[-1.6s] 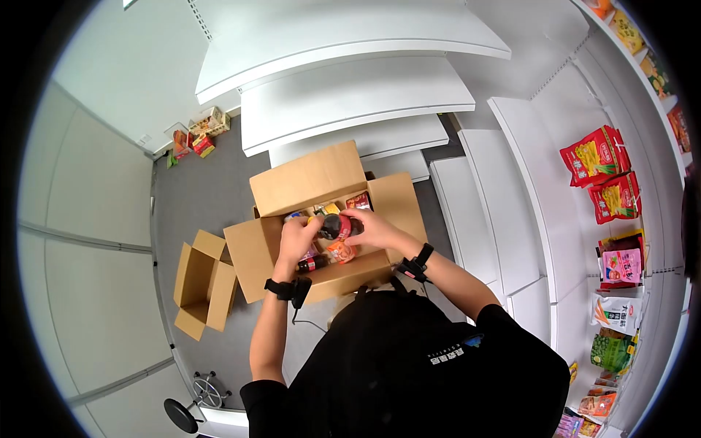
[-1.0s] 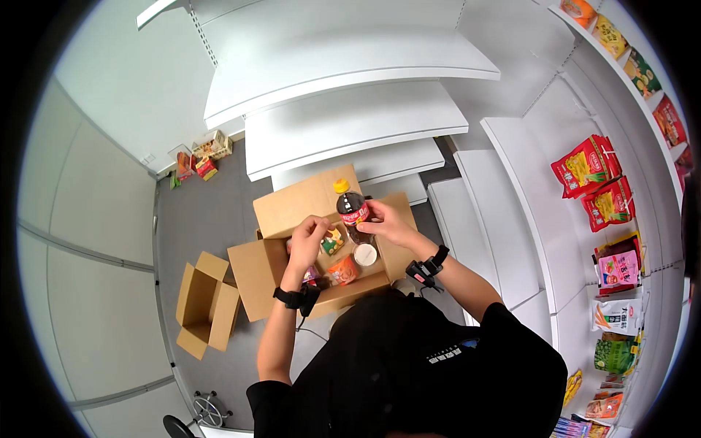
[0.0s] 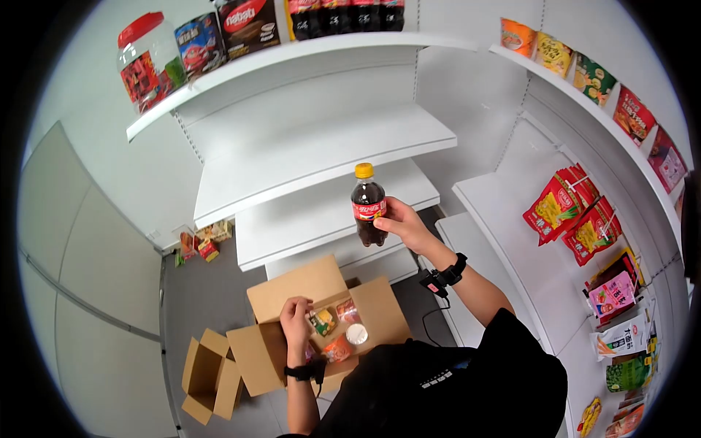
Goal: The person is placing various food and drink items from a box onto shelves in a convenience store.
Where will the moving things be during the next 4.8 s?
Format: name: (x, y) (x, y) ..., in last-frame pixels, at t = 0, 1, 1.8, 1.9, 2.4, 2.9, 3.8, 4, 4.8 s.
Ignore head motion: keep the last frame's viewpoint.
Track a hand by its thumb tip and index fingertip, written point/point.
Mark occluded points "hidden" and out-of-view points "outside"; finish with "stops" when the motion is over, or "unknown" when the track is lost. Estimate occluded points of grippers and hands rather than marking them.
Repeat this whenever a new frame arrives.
small cola bottle with yellow cap: (369, 207) (435, 6) (422, 4) (421, 3) (418, 5) (418, 6) (418, 6) (418, 6) hidden
left hand: (302, 300)/(307, 302) (310, 305)/(315, 309) (309, 314)/(314, 316) (310, 314)/(314, 316) (324, 312)/(326, 314) (317, 326)/(321, 329) (297, 350)/(301, 352) (295, 354)/(299, 356) (304, 369)/(309, 372)
right hand: (377, 220)/(371, 202) (436, 10)/(433, 10) (418, 8)/(422, 8) (417, 8)/(420, 8) (419, 17)/(428, 15) (422, 78)/(425, 73) (370, 250)/(371, 250) (367, 279)/(369, 284) (368, 328)/(369, 328)

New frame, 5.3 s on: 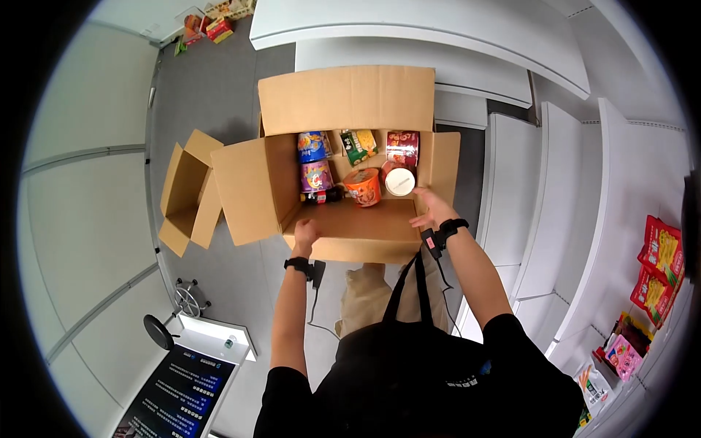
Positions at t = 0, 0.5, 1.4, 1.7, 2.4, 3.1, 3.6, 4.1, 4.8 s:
small cola bottle with yellow cap: (323, 196) (323, 196) (323, 196) (323, 196) (330, 195) (330, 197) (343, 199) (350, 210) (342, 230)
left hand: (315, 218)/(314, 219) (310, 202)/(307, 201) (317, 200)/(312, 197) (321, 200)/(319, 199) (323, 205)/(319, 200) (322, 205)/(319, 198) (345, 210)/(336, 218) (348, 218)/(344, 229) (336, 242)/(327, 253)

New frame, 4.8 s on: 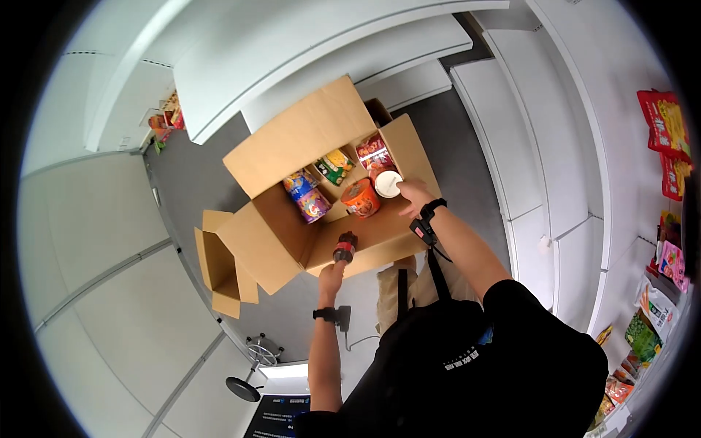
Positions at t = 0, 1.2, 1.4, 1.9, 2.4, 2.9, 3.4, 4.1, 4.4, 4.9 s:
small cola bottle with yellow cap: (345, 249) (332, 263) (340, 257) (385, 204) hidden hidden hidden hidden hidden hidden
left hand: (343, 262)/(342, 273) (311, 265)/(304, 260) (313, 253)/(306, 249) (303, 235)/(319, 229) (306, 231)/(322, 223) (307, 236)/(327, 232) (313, 237)/(333, 236) (324, 291)/(348, 284) (331, 288)/(355, 284) (329, 247)/(339, 243)
right hand: (396, 182)/(408, 185) (356, 286)/(332, 244) (361, 289)/(339, 240) (401, 244)/(384, 178) unknown

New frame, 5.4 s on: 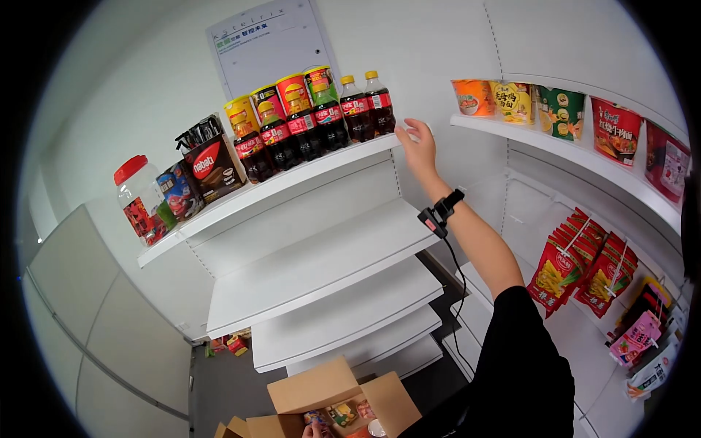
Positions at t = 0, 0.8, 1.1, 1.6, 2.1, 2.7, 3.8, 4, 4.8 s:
green instant noodle cup: (342, 414) (342, 414) (342, 414) (342, 414) (342, 414) (342, 414) (344, 416) (343, 415) (330, 428)
left hand: (313, 422)/(319, 427) (315, 435)/outside outside outside outside outside (336, 421)/(336, 425) (336, 419)/(334, 424) (317, 434)/(316, 432)
right hand: (397, 130)/(406, 122) (387, 295)/(387, 294) (389, 348)/(388, 349) (399, 405)/(399, 407) (395, 422)/(398, 423) (371, 419)/(378, 421) (375, 422)/(382, 427) stops

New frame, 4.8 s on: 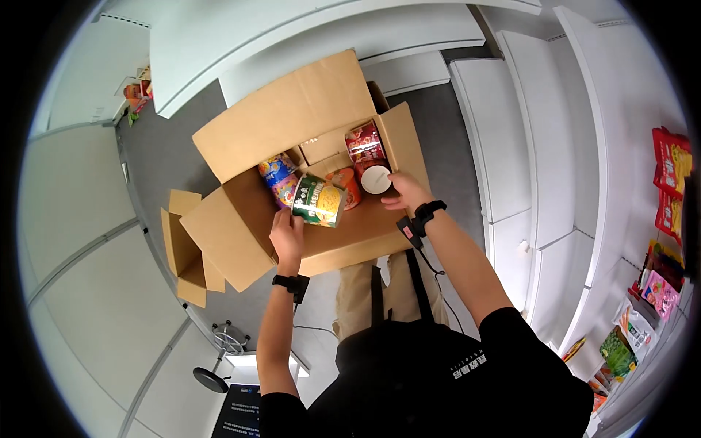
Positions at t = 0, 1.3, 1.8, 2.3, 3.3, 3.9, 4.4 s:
green instant noodle cup: (318, 201) (412, 276) (468, 302) (528, 347) (608, 415) hidden hidden
left hand: (295, 215)/(291, 210) (345, 280)/(349, 263) (415, 311)/(432, 305) (522, 359)/(532, 353) (544, 387)/(554, 382) (534, 374)/(543, 366) (521, 356)/(526, 347)
right hand: (390, 176)/(390, 178) (454, 293)/(490, 205) (472, 331)/(535, 253) (532, 369)/(565, 321) (599, 433)/(617, 421) unknown

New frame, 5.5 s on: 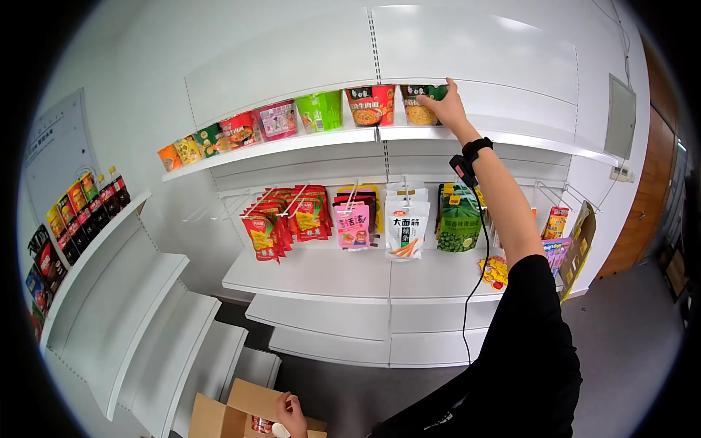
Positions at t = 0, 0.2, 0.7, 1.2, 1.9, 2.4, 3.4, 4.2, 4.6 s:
left hand: (293, 399)/(289, 394) (293, 399)/(289, 395) (296, 404)/(291, 400) (296, 416)/(291, 413) (284, 437)/(282, 435) outside outside outside outside
right hand: (418, 99)/(449, 81) (418, 98)/(451, 81) (431, 106)/(452, 95) (415, 204)/(416, 192) (358, 300)/(353, 303) (288, 369)/(287, 370) (254, 419)/(265, 416) (258, 423)/(272, 409) (258, 423)/(272, 408)

